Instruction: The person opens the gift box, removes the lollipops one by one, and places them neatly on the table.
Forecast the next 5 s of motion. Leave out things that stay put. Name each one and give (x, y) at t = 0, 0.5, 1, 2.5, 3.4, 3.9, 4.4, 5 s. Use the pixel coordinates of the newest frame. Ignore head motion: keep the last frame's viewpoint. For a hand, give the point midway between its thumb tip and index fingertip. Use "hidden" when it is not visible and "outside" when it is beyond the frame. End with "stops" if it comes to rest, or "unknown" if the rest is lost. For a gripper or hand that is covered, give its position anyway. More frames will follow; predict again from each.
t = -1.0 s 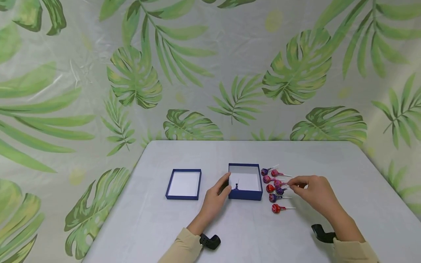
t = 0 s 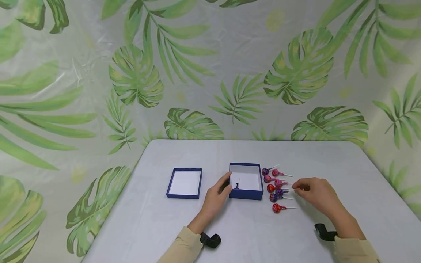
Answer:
right hand: (295, 189) (296, 193) (298, 193) (263, 179) (247, 181) (242, 182) stops

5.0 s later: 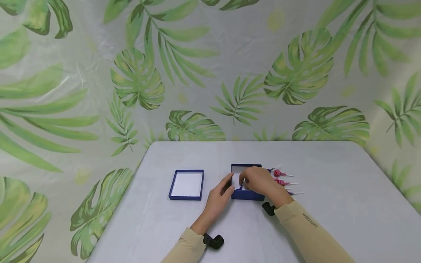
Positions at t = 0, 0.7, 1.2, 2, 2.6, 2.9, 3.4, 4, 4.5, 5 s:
purple lollipop: (241, 188) (240, 189) (237, 185) (241, 182) (246, 180) (249, 179) (260, 177) (273, 174) (283, 182) (286, 193)
right hand: (245, 184) (245, 186) (246, 182) (247, 175) (253, 173) (258, 174) (269, 172) (283, 170) (294, 177) (298, 188)

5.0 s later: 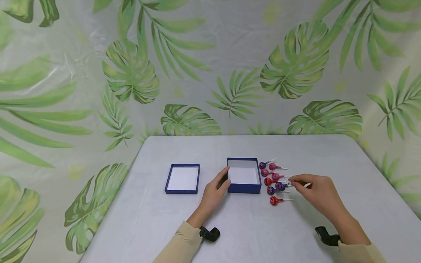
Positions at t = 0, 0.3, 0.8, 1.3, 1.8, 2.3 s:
right hand: (293, 182) (292, 186) (292, 188) (294, 192) (294, 194) (296, 189)

